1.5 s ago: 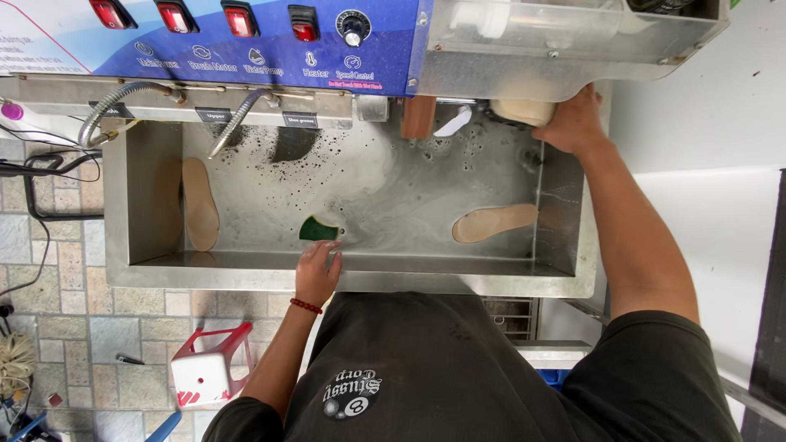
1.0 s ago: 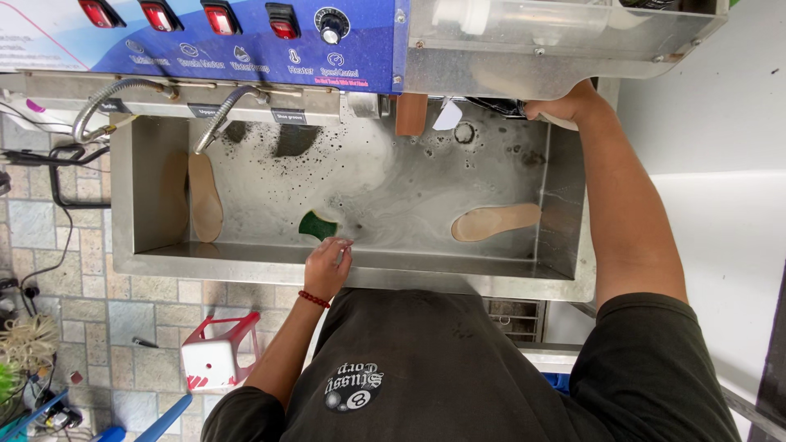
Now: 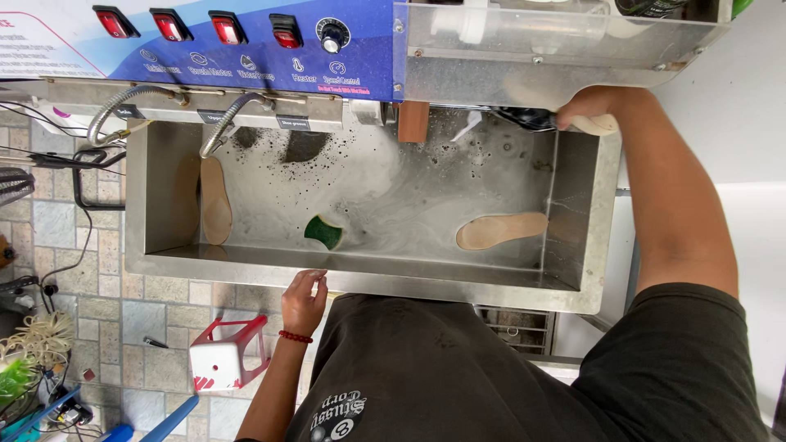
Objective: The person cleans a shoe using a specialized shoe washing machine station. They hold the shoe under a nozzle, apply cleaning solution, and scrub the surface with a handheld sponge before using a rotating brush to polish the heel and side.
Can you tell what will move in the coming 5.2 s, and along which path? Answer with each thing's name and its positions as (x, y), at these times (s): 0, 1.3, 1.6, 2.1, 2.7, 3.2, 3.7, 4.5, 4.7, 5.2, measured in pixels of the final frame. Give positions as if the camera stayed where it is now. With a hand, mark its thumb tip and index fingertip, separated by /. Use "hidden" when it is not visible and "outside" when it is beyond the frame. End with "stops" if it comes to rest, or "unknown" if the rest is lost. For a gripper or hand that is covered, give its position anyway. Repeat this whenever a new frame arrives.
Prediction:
patterned slip-on shoe with cream sole: (553, 108) (527, 120) (539, 119) (538, 116) (517, 111) (534, 105) (521, 117) (530, 120) (533, 125) (551, 136)
left hand: (324, 276)/(326, 271) (344, 264)/(348, 258) (343, 263)/(346, 257) (341, 264)/(345, 258) (356, 264)/(360, 258) (344, 267)/(347, 261) (340, 258)/(343, 252) (364, 244)/(370, 237) (460, 187)/(460, 150) (548, 145)/(567, 89)
right hand: (563, 128)/(572, 118) (515, 143)/(519, 87) (527, 144)/(534, 96) (525, 137)/(536, 92) (500, 140)/(508, 91) (526, 129)/(560, 108) (511, 132)/(535, 93) (519, 133)/(541, 104) (523, 142)/(553, 128) (534, 152)/(560, 104)

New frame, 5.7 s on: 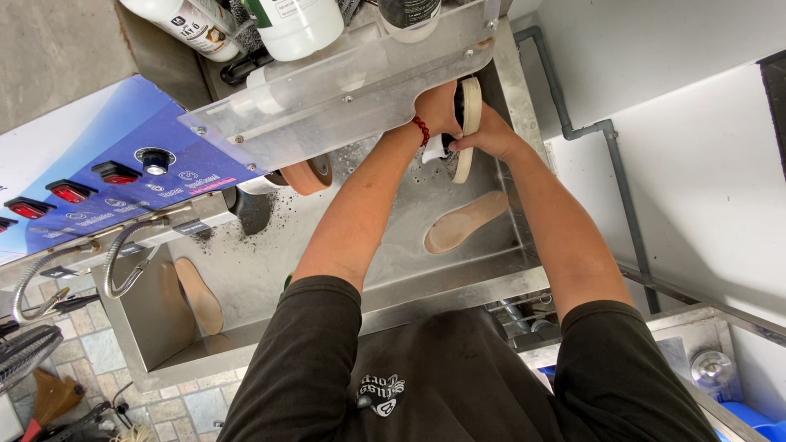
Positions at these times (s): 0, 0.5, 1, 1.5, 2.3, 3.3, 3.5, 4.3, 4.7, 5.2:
patterned slip-on shoe with cream sole: (462, 129) (483, 123) (522, 180) (500, 200) (523, 133) (477, 117) (462, 132) (464, 131) (472, 107) (429, 108)
left hand: (459, 139)/(458, 80) (459, 126)/(450, 81) (515, 159)/(511, 157) (500, 111)/(513, 90) (464, 89)/(467, 66) (457, 66)/(459, 54) (472, 118)/(465, 72) (472, 125)/(458, 69) (458, 105)/(442, 42) (402, 119)/(387, 100)
right hand: (454, 150)/(452, 102) (481, 139)/(476, 97) (523, 195)/(513, 158) (519, 196)/(488, 176) (535, 112)/(508, 100) (476, 118)/(483, 79) (458, 136)/(464, 94) (459, 139)/(460, 96) (455, 119)/(463, 66) (447, 106)/(465, 72)

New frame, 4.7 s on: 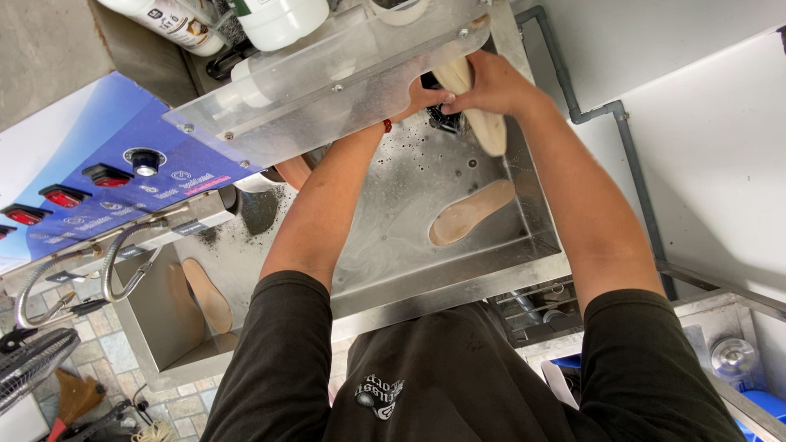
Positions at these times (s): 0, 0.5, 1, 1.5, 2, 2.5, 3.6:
patterned slip-on shoe with cream sole: (464, 101) (421, 104) (401, 113) (417, 106) (469, 118) (460, 126) (439, 271)
left hand: (449, 100)/(430, 37) (393, 117)/(378, 98) (371, 130)/(355, 108) (386, 125)/(374, 111) (466, 122)/(454, 54) (460, 130)/(441, 86) (404, 301)/(411, 300)
right hand: (447, 114)/(454, 60) (439, 101)/(457, 66) (429, 81)/(431, 76) (442, 74)/(443, 69) (499, 123)/(489, 119) (480, 141)/(463, 151) (455, 266)/(411, 216)

